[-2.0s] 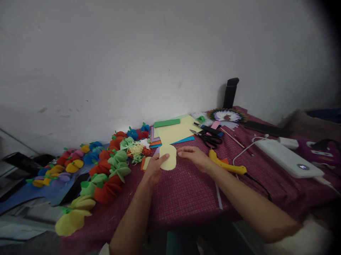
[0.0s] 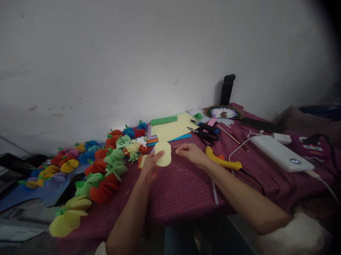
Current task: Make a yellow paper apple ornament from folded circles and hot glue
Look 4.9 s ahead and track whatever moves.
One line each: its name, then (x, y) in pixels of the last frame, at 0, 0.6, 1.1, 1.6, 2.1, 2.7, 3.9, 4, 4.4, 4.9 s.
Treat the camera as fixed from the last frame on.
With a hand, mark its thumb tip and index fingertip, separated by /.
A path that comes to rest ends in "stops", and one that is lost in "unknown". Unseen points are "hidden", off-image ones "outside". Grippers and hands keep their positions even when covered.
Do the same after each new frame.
right hand: (176, 152)/(177, 155) (179, 144)/(176, 150) (179, 149)/(180, 152) unknown

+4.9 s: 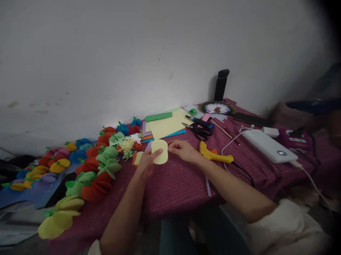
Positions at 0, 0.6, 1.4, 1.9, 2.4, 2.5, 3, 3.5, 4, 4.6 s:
yellow folded paper apple ornament: (160, 152) (157, 151) (165, 152) (165, 150) (166, 151) (167, 151) (170, 158) (172, 167) stops
left hand: (162, 149)/(163, 147) (160, 148)/(159, 146) (165, 151)/(164, 152) (164, 151)/(164, 150) (164, 151)/(163, 152) (163, 151)/(164, 152) (165, 151)/(167, 155) (159, 152)/(160, 149) (176, 186)/(178, 175) (177, 177)/(173, 169)
right hand: (170, 149)/(169, 152) (172, 148)/(172, 151) (167, 155)/(165, 154) (169, 149)/(172, 153) (169, 148)/(169, 150) (168, 149)/(168, 149) (168, 150)/(168, 151) (168, 158)/(169, 161) (172, 156)/(171, 153) (177, 154)/(174, 155)

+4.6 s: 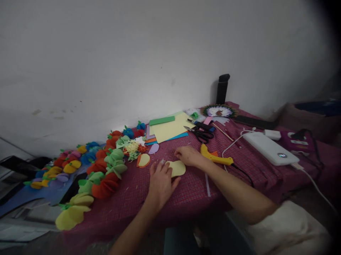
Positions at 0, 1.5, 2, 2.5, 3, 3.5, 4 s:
yellow folded paper apple ornament: (175, 169) (158, 166) (167, 171) (165, 171) (166, 172) (168, 175) (164, 172)
left hand: (178, 177)/(174, 170) (161, 171)/(162, 171) (163, 164)/(166, 174) (161, 164)/(163, 176) (162, 166)/(164, 176) (162, 168)/(164, 175) (158, 167)/(160, 171)
right hand: (179, 156)/(176, 157) (164, 173)/(159, 174) (170, 171)/(167, 166) (171, 165)/(169, 165) (172, 169)/(170, 165) (182, 148)/(180, 146) unknown

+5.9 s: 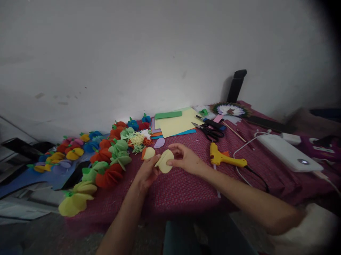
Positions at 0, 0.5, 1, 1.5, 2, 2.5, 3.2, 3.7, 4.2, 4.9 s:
yellow folded paper apple ornament: (165, 161) (158, 164) (158, 164) (139, 162) (142, 163) (172, 167) (176, 169) stops
left hand: (161, 155)/(164, 155) (151, 156)/(152, 161) (151, 159)/(152, 162) (132, 157)/(132, 160) (135, 154)/(135, 159) (170, 157)/(169, 162) (176, 160)/(173, 160) (174, 160)/(171, 160) (174, 161)/(172, 160) (172, 166)/(172, 157)
right hand: (169, 161)/(170, 148) (165, 164)/(163, 159) (175, 162)/(170, 159) (168, 161)/(169, 162) (160, 200)/(146, 203) (175, 163)/(174, 164) (175, 170)/(177, 169) (174, 168)/(174, 167) stops

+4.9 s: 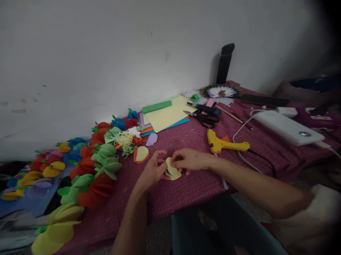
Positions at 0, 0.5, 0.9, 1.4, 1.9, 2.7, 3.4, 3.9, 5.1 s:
yellow folded paper apple ornament: (172, 169) (172, 169) (173, 169) (174, 170) (174, 169) (171, 161) (173, 162) (175, 163) (177, 161)
left hand: (169, 165)/(168, 155) (169, 165)/(168, 155) (170, 164)/(168, 157) (173, 162)/(168, 158) (174, 162)/(170, 158) (167, 160)/(164, 154) (171, 164)/(166, 149) (169, 157)/(166, 148) (176, 163)/(174, 156)
right hand: (174, 166)/(173, 166) (170, 169)/(172, 167) (176, 168)/(173, 169) (169, 158)/(174, 163) (172, 159)/(174, 163) (179, 157)/(179, 158) (175, 157)/(174, 150) (178, 157)/(177, 153) (181, 165)/(175, 154)

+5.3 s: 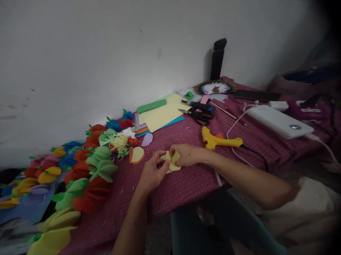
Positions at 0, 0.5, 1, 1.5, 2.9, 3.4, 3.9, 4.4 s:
yellow folded paper apple ornament: (172, 161) (170, 163) (173, 164) (170, 163) (167, 168) (169, 166) stops
left hand: (170, 162)/(169, 155) (168, 160)/(168, 155) (163, 168)/(171, 160) (160, 174)/(167, 167) (174, 189)/(169, 173) (173, 177)/(175, 171) (172, 172)/(174, 166) (179, 191)/(174, 169)
right hand: (177, 164)/(171, 156) (180, 165)/(173, 167) (168, 151)/(171, 155) (176, 156)/(171, 151) (184, 172)/(175, 170) unknown

